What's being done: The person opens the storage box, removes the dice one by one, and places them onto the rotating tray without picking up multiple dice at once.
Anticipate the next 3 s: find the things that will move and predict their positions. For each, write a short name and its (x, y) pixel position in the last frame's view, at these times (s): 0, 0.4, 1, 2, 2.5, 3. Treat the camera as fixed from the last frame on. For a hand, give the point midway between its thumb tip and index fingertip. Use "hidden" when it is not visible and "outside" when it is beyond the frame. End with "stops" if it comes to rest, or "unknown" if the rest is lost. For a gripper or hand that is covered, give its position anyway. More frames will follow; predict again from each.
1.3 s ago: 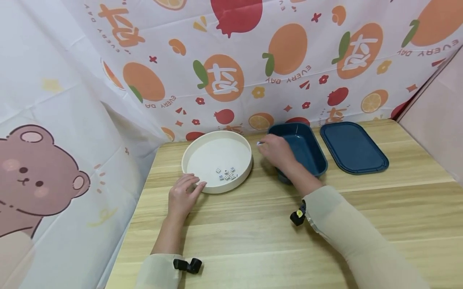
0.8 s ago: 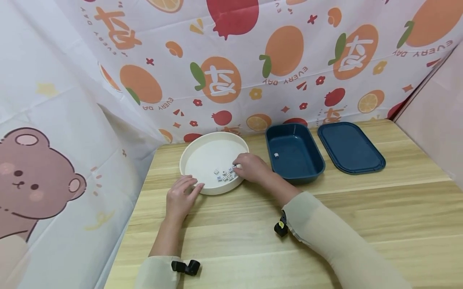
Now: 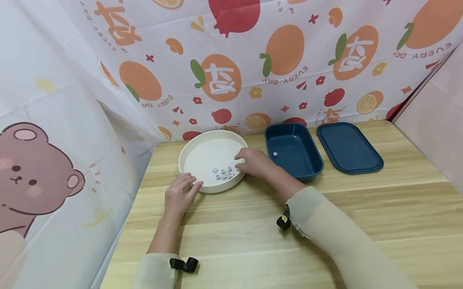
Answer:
small white die: (275, 153) (275, 153) (275, 154) (246, 147) (232, 167) (235, 171)
right hand: (224, 162) (255, 141) (265, 153) (235, 147) (218, 167) (242, 155)

